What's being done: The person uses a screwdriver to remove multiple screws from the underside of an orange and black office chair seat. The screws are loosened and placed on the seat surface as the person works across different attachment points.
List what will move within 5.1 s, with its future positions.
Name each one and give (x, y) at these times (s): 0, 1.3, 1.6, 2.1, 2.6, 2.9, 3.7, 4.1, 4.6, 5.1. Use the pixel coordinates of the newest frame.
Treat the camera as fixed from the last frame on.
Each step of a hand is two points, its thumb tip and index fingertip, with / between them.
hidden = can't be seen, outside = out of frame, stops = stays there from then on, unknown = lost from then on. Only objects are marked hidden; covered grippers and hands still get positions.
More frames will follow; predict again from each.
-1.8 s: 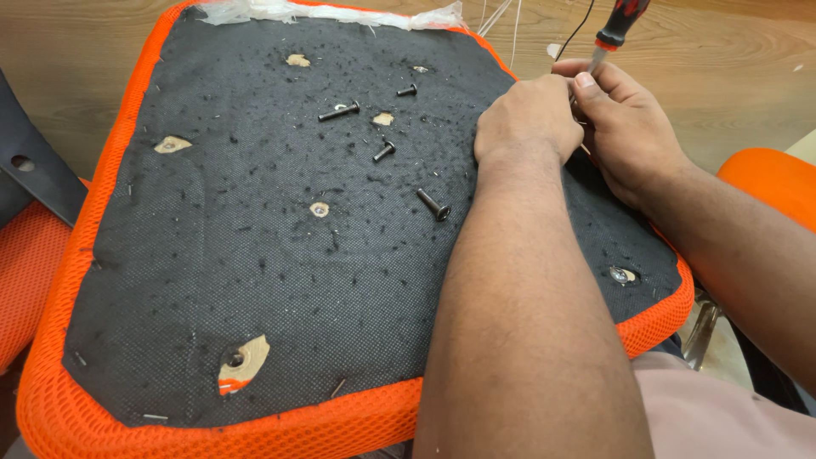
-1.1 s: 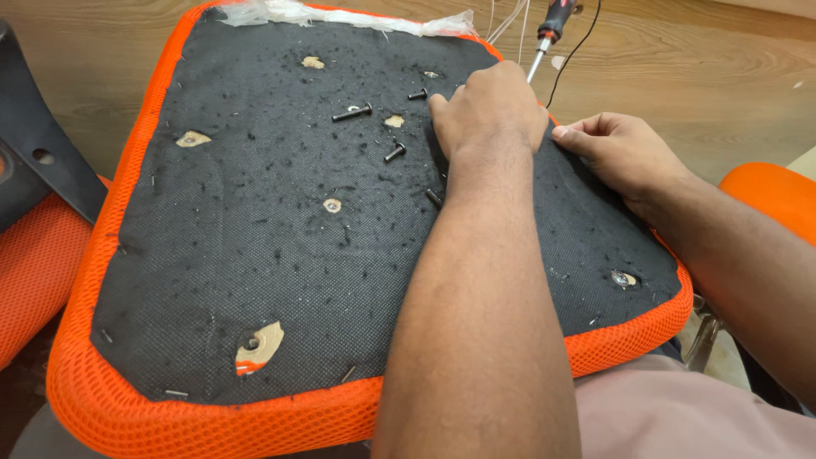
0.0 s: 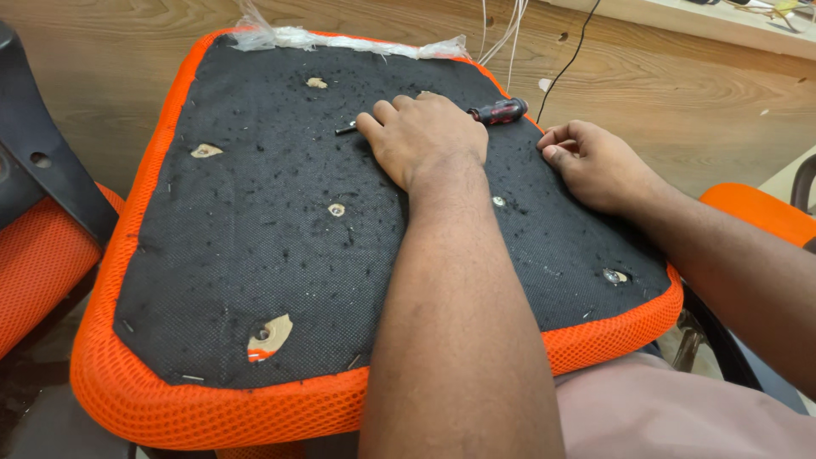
left hand: (447, 120)/(419, 119) (444, 137)/(438, 124) (442, 137)/(438, 133) (448, 138)/(441, 129) (443, 139)/(439, 134) (447, 141)/(443, 135) stops
right hand: (550, 152)/(547, 149) (548, 152)/(551, 152) (550, 151)/(558, 151) (553, 158)/(547, 151) (552, 148)/(567, 143) (547, 154)/(558, 143) (548, 154)/(563, 152) (546, 160)/(559, 156) (535, 160)/(537, 151) (542, 155)/(558, 152)

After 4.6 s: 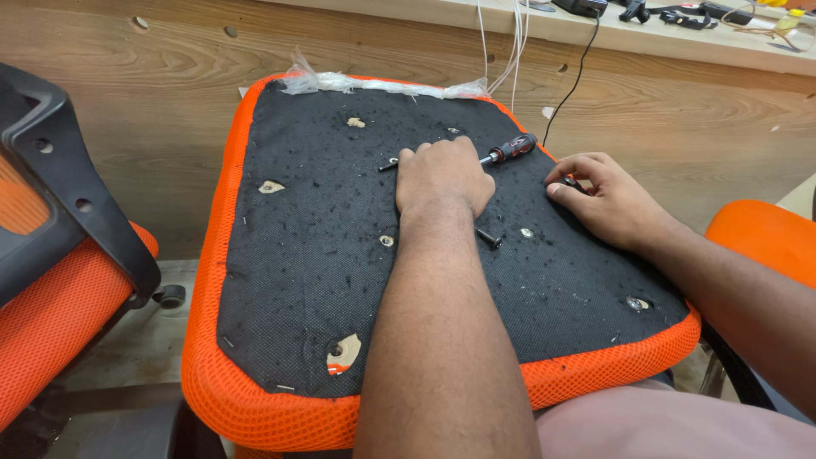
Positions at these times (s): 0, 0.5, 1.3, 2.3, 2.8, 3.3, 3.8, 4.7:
left hand: (470, 177)/(462, 170) (470, 177)/(463, 168) (469, 174)/(465, 168) (469, 174)/(464, 168) (468, 172)/(464, 166) (469, 174)/(464, 167) (469, 173)/(464, 165) (465, 158)/(456, 150)
right hand: (553, 190)/(554, 181) (559, 185)/(573, 182) (566, 181)/(573, 177) (567, 184)/(565, 179) (568, 179)/(584, 178) (567, 181)/(563, 179) (567, 180)/(581, 176) (553, 191)/(549, 179)

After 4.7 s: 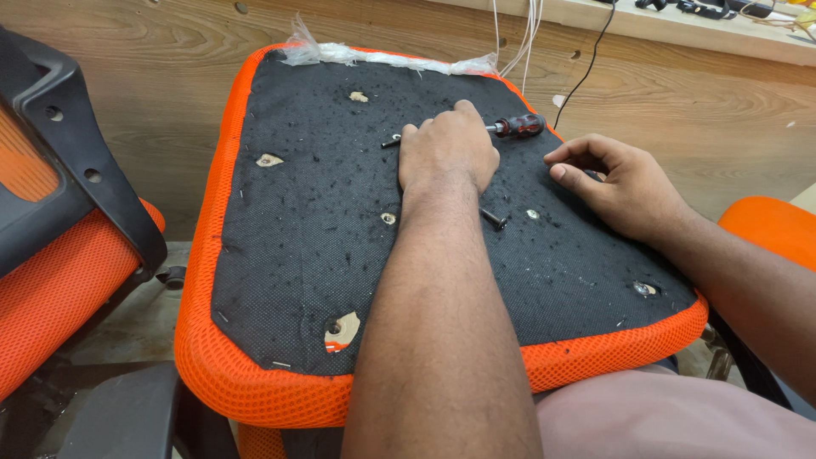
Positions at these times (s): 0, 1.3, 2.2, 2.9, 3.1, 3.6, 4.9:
screwdriver with red and black handle: (501, 126) (492, 87) (522, 147) (522, 146) (520, 147) (508, 135) (508, 138)
long black bolt: (492, 218) (472, 191) hidden hidden hidden (589, 153) (586, 156)
left hand: (469, 138)/(461, 130) (453, 95)/(446, 102) (501, 167)/(480, 145) (498, 169)/(481, 147) (498, 169)/(482, 148) (481, 152)/(471, 147) (482, 154)/(472, 149)
right hand: (559, 174)/(556, 162) (472, 206)/(463, 191) (573, 152)/(576, 143) (574, 151)/(585, 145) (575, 154)/(589, 148) (577, 166)/(579, 150) (572, 167)/(590, 156)

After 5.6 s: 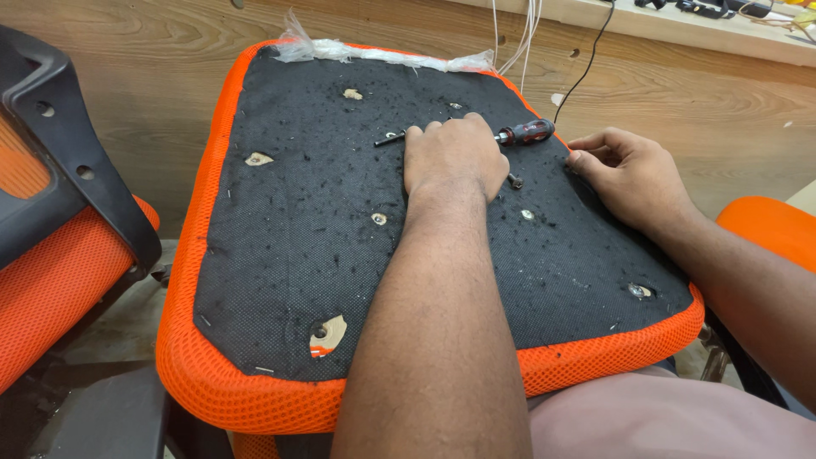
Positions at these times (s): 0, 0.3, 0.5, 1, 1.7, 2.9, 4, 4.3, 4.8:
right hand: (573, 160)/(576, 149) (576, 162)/(580, 154) (583, 154)/(575, 147) (576, 161)/(591, 164) (580, 151)/(573, 146) (583, 157)/(572, 153) (582, 159)/(571, 155) (584, 157)/(573, 149) (583, 160)/(574, 156)

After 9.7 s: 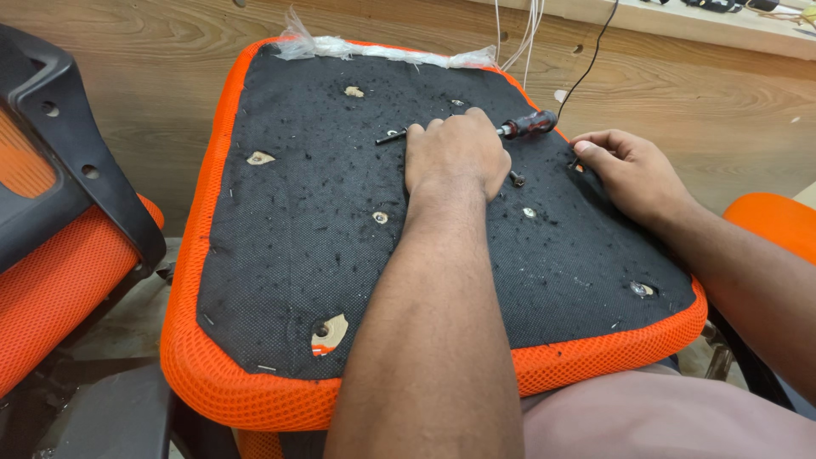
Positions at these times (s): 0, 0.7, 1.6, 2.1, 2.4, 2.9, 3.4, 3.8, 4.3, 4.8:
screwdriver with red and black handle: (509, 129) (687, 98) (666, 81) (637, 64) (636, 71) (637, 72) (640, 72) (629, 67) (636, 69) (639, 72)
long black bolt: (574, 159) hidden hidden (593, 169) hidden hidden hidden hidden hidden hidden
left hand: (477, 146)/(471, 145) (604, 156)/(592, 115) (571, 149)/(569, 153) (572, 170)/(567, 162) (573, 177)/(568, 164) (569, 177)/(563, 169) (577, 174)/(563, 173) (567, 176)/(565, 172) unknown
right hand: (582, 149)/(576, 147) (667, 97)/(640, 102) (630, 103)/(641, 89) (615, 95)/(609, 93) (603, 102)/(611, 96) (601, 109)/(611, 101) stops

